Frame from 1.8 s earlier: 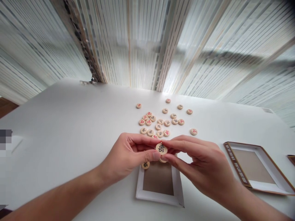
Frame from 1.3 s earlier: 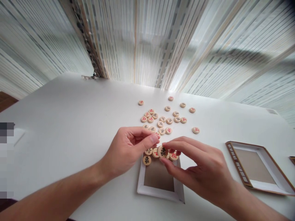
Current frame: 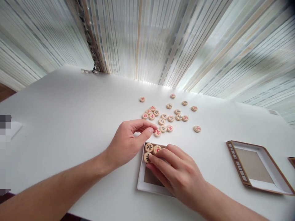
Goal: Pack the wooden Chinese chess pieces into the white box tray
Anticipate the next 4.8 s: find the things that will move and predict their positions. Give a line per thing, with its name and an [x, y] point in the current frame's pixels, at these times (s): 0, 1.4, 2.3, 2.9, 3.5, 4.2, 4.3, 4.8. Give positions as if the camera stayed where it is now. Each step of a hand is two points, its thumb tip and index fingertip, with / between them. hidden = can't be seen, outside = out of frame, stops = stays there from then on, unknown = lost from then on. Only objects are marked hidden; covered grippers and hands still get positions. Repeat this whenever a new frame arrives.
wooden chess piece with red horse character: [148, 112] [148, 112] [148, 112] [148, 112] [151, 113] [164, 132] [164, 135] [179, 149]
left hand: [154, 129]/[159, 132] [150, 113]/[153, 115] [144, 113]/[146, 113] [142, 113]/[146, 110] [150, 115]/[151, 114] [165, 133]/[170, 123] [165, 135]/[172, 124] [184, 157]/[183, 145]
right hand: [152, 160]/[149, 161] [183, 120]/[179, 123] [178, 124]/[174, 125] [178, 125]/[174, 125] [175, 126]/[172, 125] [172, 133]/[172, 130] [170, 136]/[170, 131] [181, 153]/[176, 140]

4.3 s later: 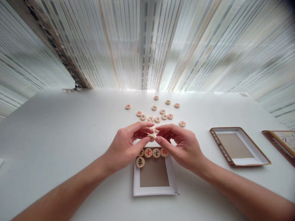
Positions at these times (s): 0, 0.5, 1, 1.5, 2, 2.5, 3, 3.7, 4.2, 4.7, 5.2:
wooden chess piece with red horse character: [151, 138] [160, 152] [162, 157] [160, 156] [160, 158] [160, 158] [161, 160] [162, 158] [161, 155] [160, 157] [164, 161]
left hand: [151, 138]/[156, 126] [164, 156]/[163, 145] [164, 159]/[169, 156] [160, 157]/[168, 156] [160, 158]/[167, 150] [161, 157]/[166, 152] [161, 160]/[167, 161] [162, 158]/[166, 153] [162, 160]/[166, 149] [161, 163]/[163, 151] [158, 168]/[172, 156]
right hand: [155, 138]/[155, 133] [160, 153]/[158, 141] [158, 176]/[162, 160] [157, 168]/[160, 161] [160, 157]/[158, 154] [161, 158]/[159, 155] [156, 169]/[162, 163] [162, 154]/[157, 151] [162, 158]/[155, 147] [161, 161]/[156, 150] [155, 177]/[158, 162]

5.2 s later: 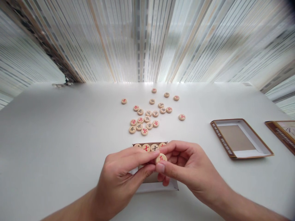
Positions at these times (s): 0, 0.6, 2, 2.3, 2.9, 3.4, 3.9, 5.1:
wooden chess piece with red horse character: [161, 160] [159, 160] [159, 161] [158, 157] [158, 153] [156, 152] [156, 154] [165, 162]
left hand: [155, 166]/[170, 154] [158, 165]/[168, 152] [158, 168]/[165, 156] [152, 161]/[160, 154] [152, 158]/[157, 151] [157, 158]/[162, 145] [155, 157]/[159, 148] [159, 168]/[170, 157]
right hand: [152, 177]/[155, 160] [159, 153]/[155, 160] [155, 179]/[155, 160] [154, 170]/[154, 155] [156, 163]/[154, 149] [162, 151]/[155, 143] [156, 166]/[155, 151] [150, 178]/[162, 169]

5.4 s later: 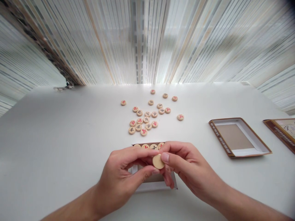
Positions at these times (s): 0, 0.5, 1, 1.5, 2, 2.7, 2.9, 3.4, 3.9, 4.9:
wooden chess piece with red horse character: [159, 161] [159, 162] [156, 157] [156, 158] [151, 165] [147, 163] [147, 161] stops
left hand: [158, 168]/[166, 154] [159, 170]/[169, 156] [152, 161]/[158, 150] [148, 160]/[158, 156] [136, 144]/[141, 142] [138, 136]/[143, 136] [138, 136]/[144, 136] [139, 138]/[144, 137] [136, 136]/[140, 134] [132, 135]/[136, 133]
right hand: [156, 154]/[158, 167] [150, 165]/[158, 165] [151, 171]/[152, 159] [152, 168]/[149, 151] [156, 169]/[152, 168] [152, 165]/[147, 169] [151, 164]/[146, 166] [149, 162]/[144, 164] [153, 161]/[148, 164] [157, 146]/[153, 149]

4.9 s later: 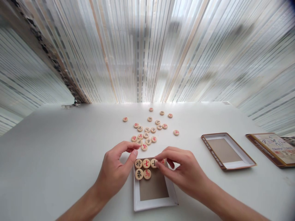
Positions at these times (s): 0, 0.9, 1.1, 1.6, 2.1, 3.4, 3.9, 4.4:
wooden chess piece with red horse character: [125, 119] [125, 119] [125, 119] [125, 119] [125, 119] [141, 146] [155, 162] [157, 163]
left hand: [135, 150]/[139, 149] [132, 134]/[135, 133] [134, 137]/[135, 137] [133, 139]/[136, 140] [126, 127]/[128, 119] [147, 148]/[141, 145] [163, 173]/[155, 163] [159, 162]/[158, 165]
right hand: [158, 160]/[154, 163] [154, 125]/[152, 127] [157, 127]/[156, 131] [155, 133]/[155, 136] [155, 132]/[157, 138] [152, 137]/[151, 142] [151, 165]/[157, 169] [153, 166]/[156, 168]

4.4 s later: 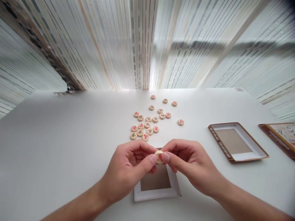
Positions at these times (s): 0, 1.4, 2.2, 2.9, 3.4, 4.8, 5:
wooden chess piece with red horse character: [159, 157] [161, 153] [165, 159] [165, 157] [166, 158] [165, 156] [164, 155]
left hand: [161, 156]/[161, 159] [162, 158]/[164, 144] [164, 168]/[174, 151] [164, 164]/[171, 147] [165, 164]/[171, 147] [162, 156]/[167, 146] [161, 154]/[165, 147]
right hand: [156, 161]/[158, 162] [159, 166]/[159, 153] [158, 165]/[164, 161] [159, 164]/[161, 159] [158, 163]/[162, 159] [155, 175]/[160, 158] [157, 167]/[159, 158]

